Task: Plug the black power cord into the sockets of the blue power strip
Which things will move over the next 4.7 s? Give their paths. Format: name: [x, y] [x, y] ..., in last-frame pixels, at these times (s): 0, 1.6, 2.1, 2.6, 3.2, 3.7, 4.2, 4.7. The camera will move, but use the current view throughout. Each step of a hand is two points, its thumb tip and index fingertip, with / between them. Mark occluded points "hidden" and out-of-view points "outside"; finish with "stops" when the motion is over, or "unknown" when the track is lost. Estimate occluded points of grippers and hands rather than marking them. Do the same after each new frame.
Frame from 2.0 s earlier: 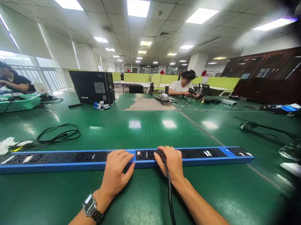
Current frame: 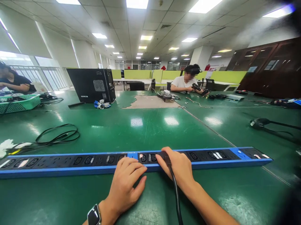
blue power strip: [134, 161] [124, 166] [129, 164] [130, 165] [121, 165] [126, 164] [129, 163] [126, 163]
black power cord: [175, 182] [135, 190] [133, 190] [130, 190] [134, 190] [135, 189] [133, 189] [132, 181]
left hand: [142, 175]/[147, 170] [117, 156]/[119, 152] [142, 149]/[147, 146] [133, 144]/[140, 145] [106, 156]/[111, 157] [106, 155]/[110, 152] [129, 164]/[130, 145] [101, 158]/[103, 162]
right hand: [158, 155]/[162, 154] [128, 157]/[132, 157] unknown

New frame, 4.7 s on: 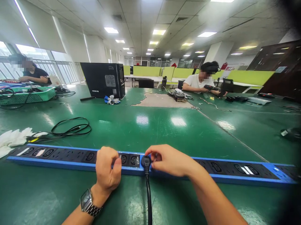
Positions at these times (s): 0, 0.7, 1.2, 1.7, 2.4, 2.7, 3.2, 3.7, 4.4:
blue power strip: [141, 165] [142, 168] [142, 164] [145, 168] [146, 171] [146, 172] [148, 169] [150, 170] [157, 172]
black power cord: [148, 186] [154, 193] [158, 190] [159, 188] [163, 185] [163, 185] [166, 182] [169, 184] [175, 183]
left hand: [117, 158]/[119, 162] [146, 187]/[146, 194] [152, 196]/[149, 208] [154, 207]/[147, 211] [153, 207]/[149, 212] stops
right hand: [154, 165]/[146, 159] [140, 160]/[147, 158] [143, 156]/[148, 155] [143, 159]/[151, 158] [145, 162]/[157, 164] [145, 163]/[156, 164] [145, 164]/[159, 161] [149, 163]/[164, 166] [156, 163]/[172, 167]

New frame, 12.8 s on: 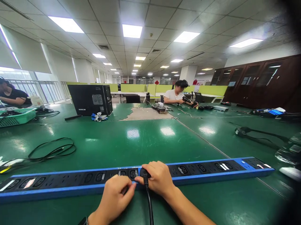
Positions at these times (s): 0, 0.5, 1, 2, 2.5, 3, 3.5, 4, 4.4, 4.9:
blue power strip: [138, 178] [138, 179] [135, 181] [134, 180] [137, 179] [139, 178] [140, 178] [138, 190] [142, 195] [144, 194]
black power cord: [148, 194] [148, 206] outside [149, 223] [147, 221] outside outside outside outside outside
left hand: [133, 182]/[130, 192] [131, 175]/[121, 186] [130, 166]/[127, 161] [101, 168]/[97, 164] [92, 166]/[87, 164] [97, 171]/[93, 163] [96, 174]/[93, 166] [89, 192]/[87, 177] [128, 200]/[128, 171] [144, 196]/[143, 179]
right hand: [136, 176]/[143, 170] [136, 173]/[142, 168] [136, 175]/[141, 168] [141, 180]/[142, 166] [138, 181]/[143, 162] [164, 181]/[168, 159] [164, 181]/[168, 160] [167, 188]/[171, 169] [158, 169]/[153, 166] [149, 182]/[146, 181]

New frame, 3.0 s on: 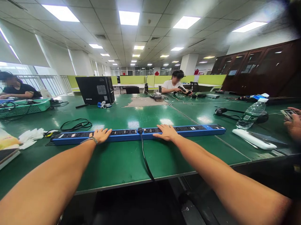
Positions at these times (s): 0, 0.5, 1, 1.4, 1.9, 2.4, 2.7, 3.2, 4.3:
blue power strip: [138, 134] [139, 134] [138, 138] [140, 139] [141, 139] [141, 140] [141, 141] [140, 141] [138, 142]
left hand: [112, 131]/[108, 128] [112, 132]/[108, 130] [109, 139]/[106, 134] [132, 140]/[131, 129] [141, 139]/[140, 133] [141, 140]/[140, 133] [141, 141]/[140, 135] [141, 142]/[141, 135] [141, 142]/[137, 137]
right hand: [153, 135]/[157, 126] [153, 134]/[157, 126] [154, 136]/[158, 129] [149, 126]/[147, 128] [144, 132]/[143, 135] [144, 133]/[142, 135] [144, 133]/[142, 135] [144, 134]/[142, 135] [142, 137]/[145, 135]

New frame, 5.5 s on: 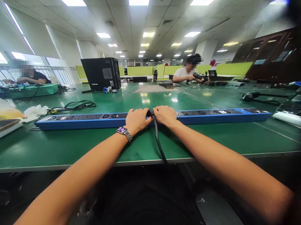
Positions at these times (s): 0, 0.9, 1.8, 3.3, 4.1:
left hand: [152, 116]/[146, 115] [152, 116]/[149, 113] [149, 115]/[150, 111] [146, 120]/[145, 116] [149, 121]/[145, 117]
right hand: [154, 109]/[154, 114] [153, 109]/[154, 116] [155, 112]/[151, 114] [145, 113]/[149, 113] [145, 113]/[149, 112]

